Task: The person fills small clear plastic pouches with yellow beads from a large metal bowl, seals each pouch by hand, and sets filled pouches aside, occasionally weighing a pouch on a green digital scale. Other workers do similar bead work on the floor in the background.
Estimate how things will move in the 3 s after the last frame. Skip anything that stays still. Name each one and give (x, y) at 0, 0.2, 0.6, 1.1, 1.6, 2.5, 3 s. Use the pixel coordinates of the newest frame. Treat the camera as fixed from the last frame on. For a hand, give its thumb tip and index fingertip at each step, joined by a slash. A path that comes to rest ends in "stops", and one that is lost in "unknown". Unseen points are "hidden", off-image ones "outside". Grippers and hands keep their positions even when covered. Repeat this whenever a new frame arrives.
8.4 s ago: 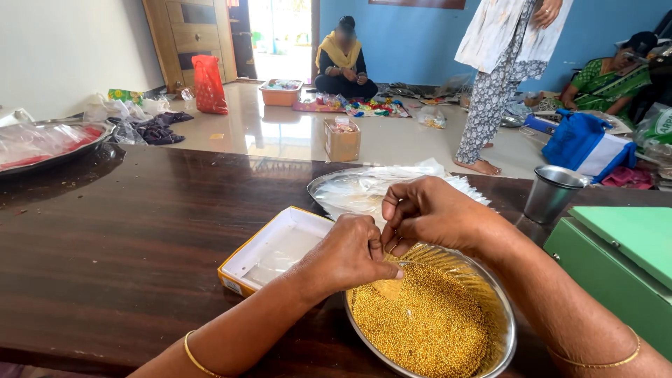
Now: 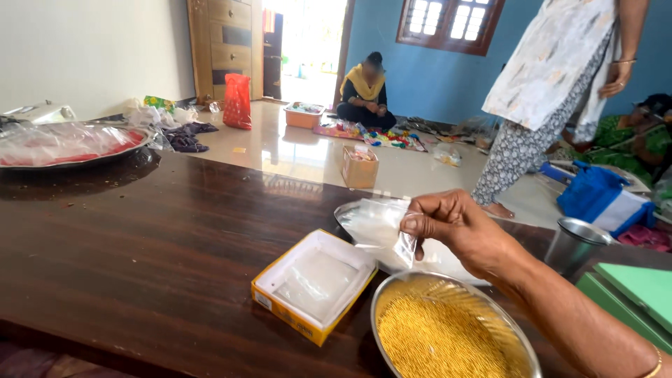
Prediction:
small clear plastic pouch: (386, 233) (407, 267) (424, 309) (422, 312) (287, 331) (364, 334) (449, 306)
pinch of yellow beads: hidden hidden hidden hidden hidden (445, 309) (464, 273)
right hand: (403, 231)/(410, 248) (428, 261)/(427, 280) (444, 294)/(439, 310) (434, 294)/(428, 312) (433, 323)/(418, 320) (443, 310)/(432, 312) (480, 256)/(461, 246)

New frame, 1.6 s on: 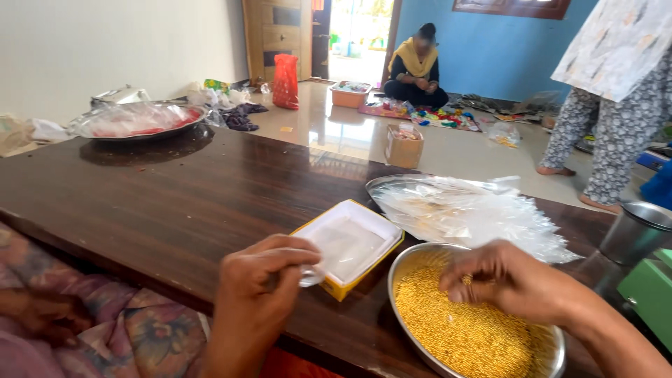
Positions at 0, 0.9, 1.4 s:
small clear plastic pouch: (309, 274) (378, 285) (470, 274)
pinch of yellow beads: hidden (467, 278) (488, 244)
left hand: (298, 266)/(318, 257) (386, 278)/(392, 261) (475, 291)/(457, 260)
right hand: (452, 288)/(438, 286) (465, 279)/(453, 280) (507, 228)/(488, 217)

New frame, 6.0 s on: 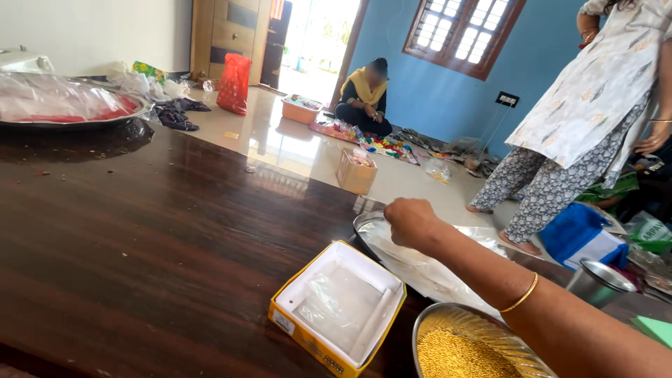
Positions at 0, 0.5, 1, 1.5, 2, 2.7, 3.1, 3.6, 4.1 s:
small clear plastic pouch: hidden hidden hidden hidden hidden hidden (308, 294) (430, 311) (467, 312)
right hand: (401, 226)/(398, 223) (431, 205)/(429, 203) (507, 261)/(505, 251) (535, 265)/(528, 252) (540, 267)/(528, 261) (537, 267)/(525, 263) (535, 267)/(523, 261) (532, 290)/(502, 256) (493, 328)/(481, 293)

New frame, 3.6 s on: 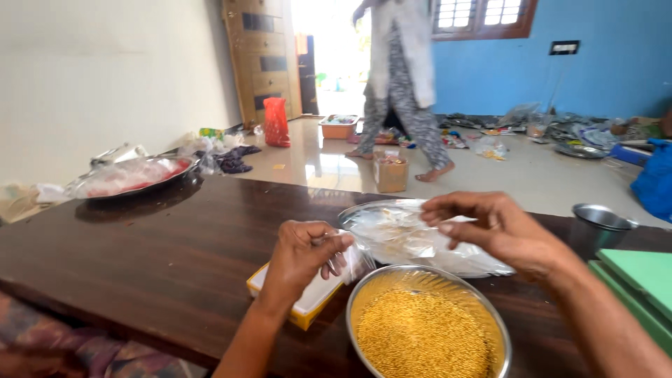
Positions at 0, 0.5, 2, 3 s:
small clear plastic pouch: (355, 260) (383, 255) (385, 273) (379, 279)
left hand: (348, 242)/(348, 250) (375, 234)/(373, 257) (374, 279)/(374, 271) (359, 279)/(369, 271)
right hand: (439, 229)/(423, 207) (405, 265)/(400, 240) (387, 254)/(408, 275) (388, 278)/(405, 291)

